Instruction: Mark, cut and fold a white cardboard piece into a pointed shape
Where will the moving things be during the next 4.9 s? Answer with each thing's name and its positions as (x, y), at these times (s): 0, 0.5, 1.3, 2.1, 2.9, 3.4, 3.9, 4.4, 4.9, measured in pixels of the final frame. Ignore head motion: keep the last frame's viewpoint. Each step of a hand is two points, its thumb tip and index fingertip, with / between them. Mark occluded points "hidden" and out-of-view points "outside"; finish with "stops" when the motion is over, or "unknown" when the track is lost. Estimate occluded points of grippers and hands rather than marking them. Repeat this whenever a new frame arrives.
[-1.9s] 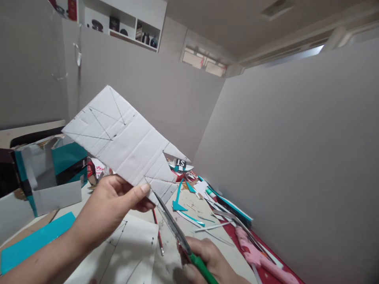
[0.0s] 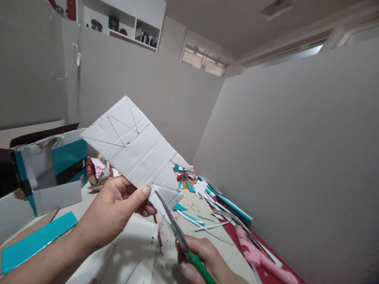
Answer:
white cardboard piece with pencil lines: (134, 151) (134, 151) (139, 155) (144, 161) (140, 165) (132, 162) (137, 165) (137, 164) (137, 160)
scissors with green and red handles: (182, 241) (183, 242) (183, 242) (186, 246) (186, 253) (186, 250) stops
left hand: (154, 186)/(152, 204) (154, 186)/(153, 205) (160, 193)/(162, 206) (161, 192)/(160, 206) (157, 185)/(164, 189) (155, 186)/(160, 187) (156, 193)/(159, 200) (157, 192)/(163, 186) (153, 196)/(152, 205)
right hand: (181, 268)/(185, 268) (187, 280)/(178, 269) (182, 271)/(187, 270) (182, 269)/(193, 269) (180, 283)/(181, 265) unknown

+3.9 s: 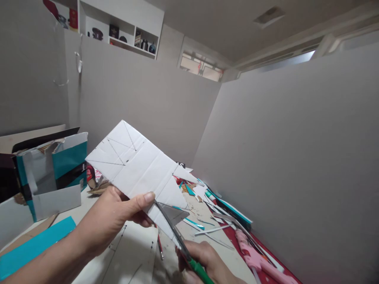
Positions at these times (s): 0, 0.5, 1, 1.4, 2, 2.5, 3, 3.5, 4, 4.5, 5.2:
white cardboard piece with pencil lines: (136, 169) (137, 168) (136, 164) (137, 165) (129, 157) (160, 191) (169, 202) (136, 162) (151, 177) (167, 203) (176, 227)
scissors with green and red handles: (185, 252) (187, 253) (186, 252) (186, 253) (193, 235) (228, 219) (247, 234) (236, 208) (240, 191) (209, 213) (217, 214)
small triangular white cardboard offcut: hidden hidden hidden hidden (164, 197) (197, 235) (199, 247) (205, 218) (197, 221) hidden hidden
left hand: (155, 197)/(158, 204) (155, 195)/(162, 189) (152, 199)/(151, 208) (153, 199)/(155, 200) (143, 185)/(145, 183) (172, 217)/(177, 209) (178, 227)/(185, 222) (151, 186)/(155, 192) (155, 209)/(156, 214) (161, 223)/(168, 222) (175, 237)/(173, 246)
right hand: (182, 276)/(182, 277) (181, 277)/(185, 275) (184, 278)/(179, 264) (182, 274)/(188, 275) (186, 259)/(188, 254) (204, 237)/(198, 233) (204, 238)/(201, 238) (206, 209)/(208, 211) (215, 192)/(213, 197) (192, 234)/(197, 240) (196, 229)/(201, 230)

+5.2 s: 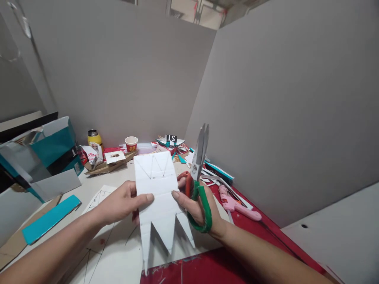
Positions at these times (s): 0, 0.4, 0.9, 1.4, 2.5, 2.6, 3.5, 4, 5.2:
white cardboard piece with pencil lines: (159, 193) (161, 197) (132, 159) (148, 177) (148, 175) (148, 176) (141, 189) (142, 192) (138, 205)
scissors with green and red handles: (195, 177) (190, 188) (177, 184) (178, 208) stops
left hand: (157, 200)/(158, 206) (159, 202)/(158, 201) (130, 165)/(133, 165) (146, 177)/(150, 177) (145, 179)/(150, 172) (145, 181)/(150, 173) (140, 172)/(140, 181) (144, 180)/(146, 180) (142, 190)/(144, 189)
right hand: (175, 192)/(181, 192) (173, 195)/(180, 194) (172, 184)/(174, 182) (163, 171)/(163, 183) (153, 183)/(157, 192) (151, 185)/(157, 194) (148, 180)/(151, 192) (146, 183)/(146, 188) (169, 170)/(163, 172)

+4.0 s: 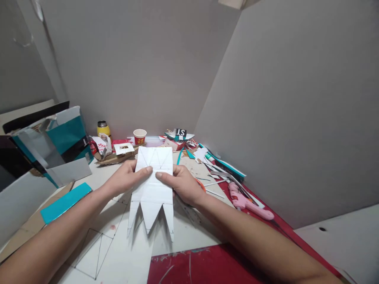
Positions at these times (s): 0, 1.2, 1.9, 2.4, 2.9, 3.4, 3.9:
white cardboard piece with pencil lines: (153, 183) (149, 194) (138, 187) (132, 190) (141, 221) (139, 127) (140, 128)
scissors with green and red handles: (200, 187) (200, 187) (181, 186) (219, 166) (170, 180) (197, 123) (181, 141)
left hand: (155, 170)/(156, 171) (153, 180)/(154, 180) (144, 170)/(150, 168) (138, 166)/(143, 172) (146, 194)/(154, 187) (149, 159)/(147, 158) (144, 155)/(145, 159)
right hand: (157, 174)/(156, 179) (181, 162)/(174, 164) (192, 194)/(185, 185) (202, 171)/(209, 177) (152, 192)/(163, 184) (170, 129)/(175, 134) (154, 154)/(164, 156)

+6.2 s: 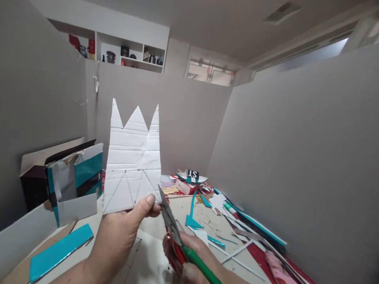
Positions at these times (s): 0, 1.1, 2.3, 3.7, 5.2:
left hand: (153, 195)/(156, 207) (155, 195)/(158, 206) (156, 197)/(157, 209) (153, 199)/(157, 209) (148, 194)/(148, 204)

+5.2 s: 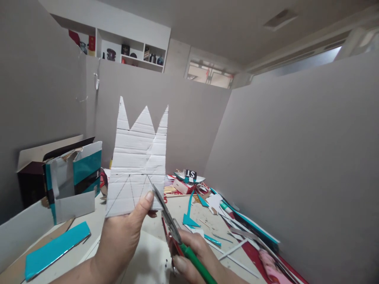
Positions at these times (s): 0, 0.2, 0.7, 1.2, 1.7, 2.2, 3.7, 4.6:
white cardboard piece with pencil lines: (139, 162) (140, 164) (141, 164) (150, 155) (135, 167) (139, 170) (143, 176) (144, 174)
scissors with green and red handles: (176, 237) (176, 236) (177, 237) (182, 221) (176, 238) (177, 238) (179, 240) (180, 237)
left hand: (149, 191)/(148, 201) (150, 196)/(151, 203) (150, 196)/(150, 208) (151, 194)/(160, 181) (145, 191)/(143, 173) (150, 193)/(149, 177) (155, 201)/(156, 178) (152, 203)/(157, 189)
right hand: (175, 263)/(173, 260) (176, 262)/(173, 262) (172, 259)/(172, 263) (177, 237)/(185, 249) (172, 257)/(173, 261) (174, 261)/(174, 262) (173, 260)/(179, 264) (175, 255)/(179, 260)

